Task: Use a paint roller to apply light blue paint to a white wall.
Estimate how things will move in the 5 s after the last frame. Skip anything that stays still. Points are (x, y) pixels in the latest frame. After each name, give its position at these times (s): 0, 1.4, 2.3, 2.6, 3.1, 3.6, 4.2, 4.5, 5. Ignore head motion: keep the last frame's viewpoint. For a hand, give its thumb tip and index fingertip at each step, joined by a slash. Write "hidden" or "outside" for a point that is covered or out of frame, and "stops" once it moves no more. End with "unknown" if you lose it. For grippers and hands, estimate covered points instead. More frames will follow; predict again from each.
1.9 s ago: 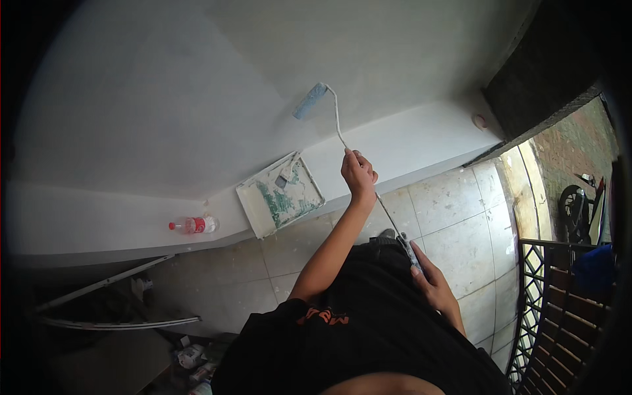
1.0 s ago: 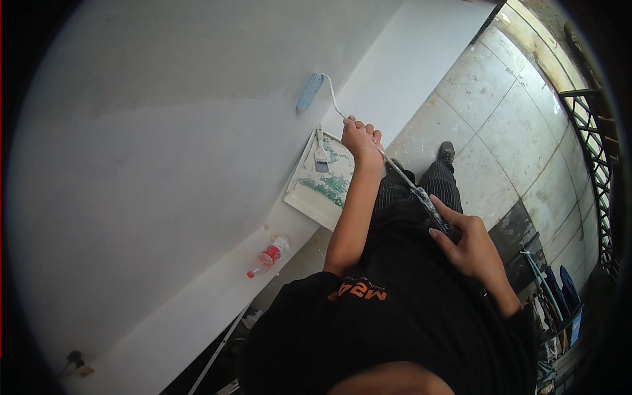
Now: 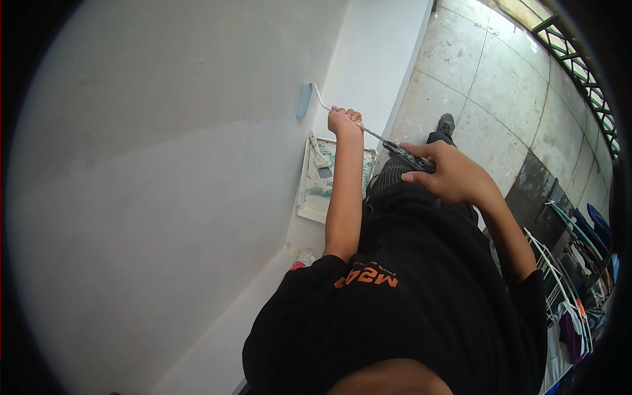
long-handled blue paint roller: (355, 123) (362, 123) (352, 119) (353, 122) (356, 120) (353, 129) (348, 143) (361, 128) (400, 97)
left hand: (331, 111)/(334, 112) (345, 112)/(343, 109) (338, 114)/(335, 112) (343, 113)/(338, 111) (343, 110)/(340, 110) (341, 119)/(335, 119) (327, 117)/(322, 121) (341, 111)/(337, 113) (356, 81)/(353, 82)
right hand: (414, 179)/(411, 146) (406, 162)/(401, 137) (381, 161)/(382, 136) (394, 165)/(389, 137) (409, 166)/(400, 134) (417, 201)/(409, 155) (448, 255)/(438, 189) (418, 184)/(410, 145) (504, 167)/(481, 130)

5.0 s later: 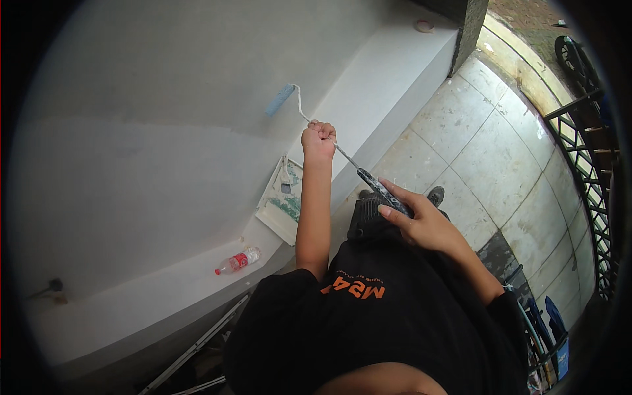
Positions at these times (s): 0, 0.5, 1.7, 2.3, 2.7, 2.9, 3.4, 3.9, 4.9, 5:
long-handled blue paint roller: (330, 141) (317, 139) (337, 106) (333, 107) (323, 108) (332, 111) (330, 115) (326, 103) (333, 115) (331, 94)
left hand: (317, 122)/(313, 121) (313, 123)/(309, 122) (328, 97)/(323, 95) (321, 98)/(316, 95) (315, 99)/(310, 97) (324, 100)/(322, 98) (323, 104)/(321, 102) (312, 95)/(320, 93) (326, 106)/(330, 106) (322, 85)/(327, 85)
right hand: (382, 212)/(380, 179) (349, 204)/(351, 171) (399, 178)/(393, 153) (385, 163)/(382, 137) (377, 183)/(378, 143) (369, 165)/(374, 141) (357, 162)/(362, 134) (420, 178)/(409, 153) (393, 171)/(392, 150) (407, 170)/(404, 144)

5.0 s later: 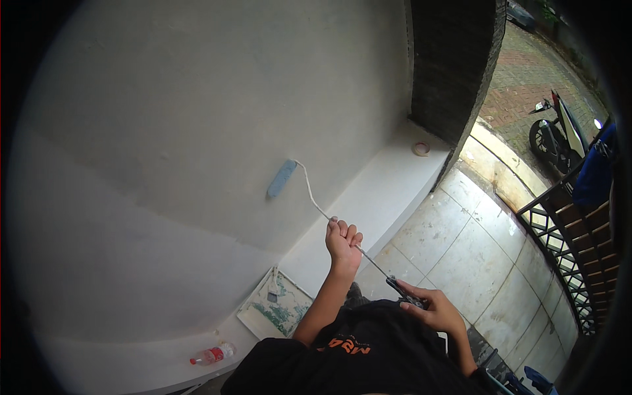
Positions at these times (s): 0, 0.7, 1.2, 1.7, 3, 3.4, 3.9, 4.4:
long-handled blue paint roller: (343, 233) (328, 177) (324, 163) (353, 178) (354, 68) (385, 114) (379, 104) (333, 79)
left hand: (332, 219)/(337, 220) (312, 163)/(326, 167) (317, 157)/(332, 164) (351, 170)/(363, 177) (363, 60)/(373, 69) (387, 108)/(395, 113) (391, 96)/(400, 103) (339, 77)/(352, 86)
right hand: (404, 306)/(402, 283) (401, 247)/(403, 263) (400, 245)/(401, 261) (413, 243)/(417, 259) (415, 146)/(422, 164) (440, 176)/(448, 184) (436, 169)/(443, 176) (414, 158)/(420, 172)

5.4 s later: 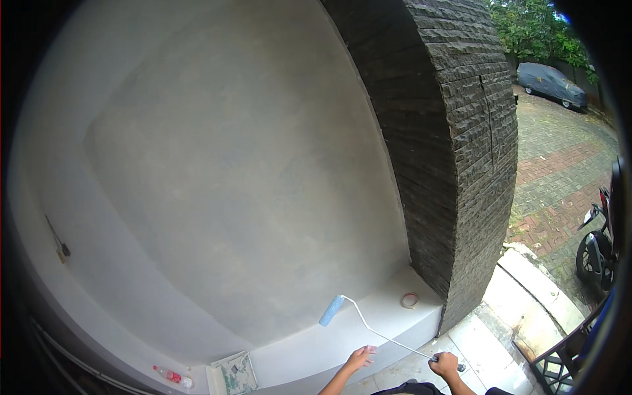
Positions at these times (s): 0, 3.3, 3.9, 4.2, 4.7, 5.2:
long-handled blue paint roller: (381, 336) outside outside outside (280, 382) (236, 353)
left hand: (368, 346)/(375, 348) outside outside outside outside outside
right hand: (432, 362)/(435, 363) outside outside outside (311, 371)/(320, 367) (241, 331)/(237, 328)

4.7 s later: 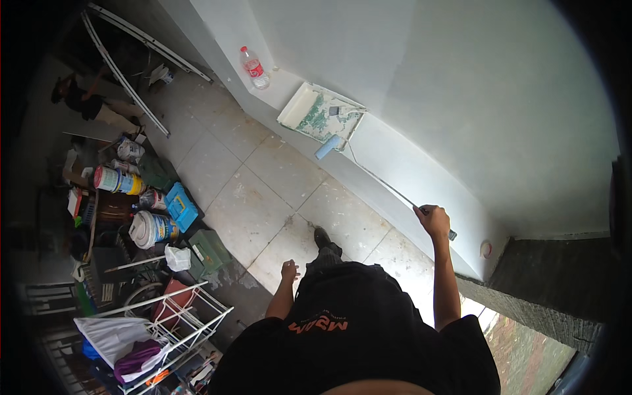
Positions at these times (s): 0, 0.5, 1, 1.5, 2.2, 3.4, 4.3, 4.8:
long-handled blue paint roller: (383, 183) (380, 117) (362, 88) (358, 96) stops
left hand: (294, 258)/(294, 260) (307, 165)/(309, 164) (291, 208)/(291, 209) (288, 210)/(288, 211) (288, 223)/(282, 225) (499, 383)/(507, 379) outside outside
right hand: (417, 210)/(423, 213) (412, 108)/(413, 102) (378, 76)/(371, 71) (365, 80)/(358, 71) (310, 119)/(300, 118) (496, 390)/(499, 383) outside outside

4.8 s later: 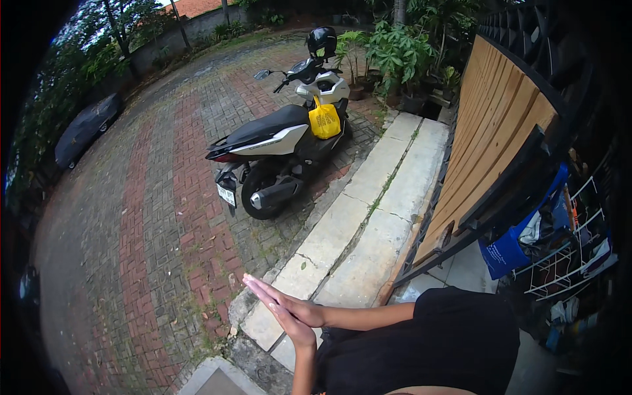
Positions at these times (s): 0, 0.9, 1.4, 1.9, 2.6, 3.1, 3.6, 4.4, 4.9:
left hand: (273, 308)/(253, 286) (286, 233)/(296, 216) (396, 357)/(411, 356) (461, 361)/(458, 362) (519, 369)/(521, 366) outside (536, 387)/outside unknown
right hand: (278, 301)/(252, 278) (288, 228)/(298, 209) (418, 367)/(429, 364) (442, 381)/(445, 369) (520, 372)/(517, 367) (516, 387)/(523, 374) (538, 393)/(542, 385) unknown

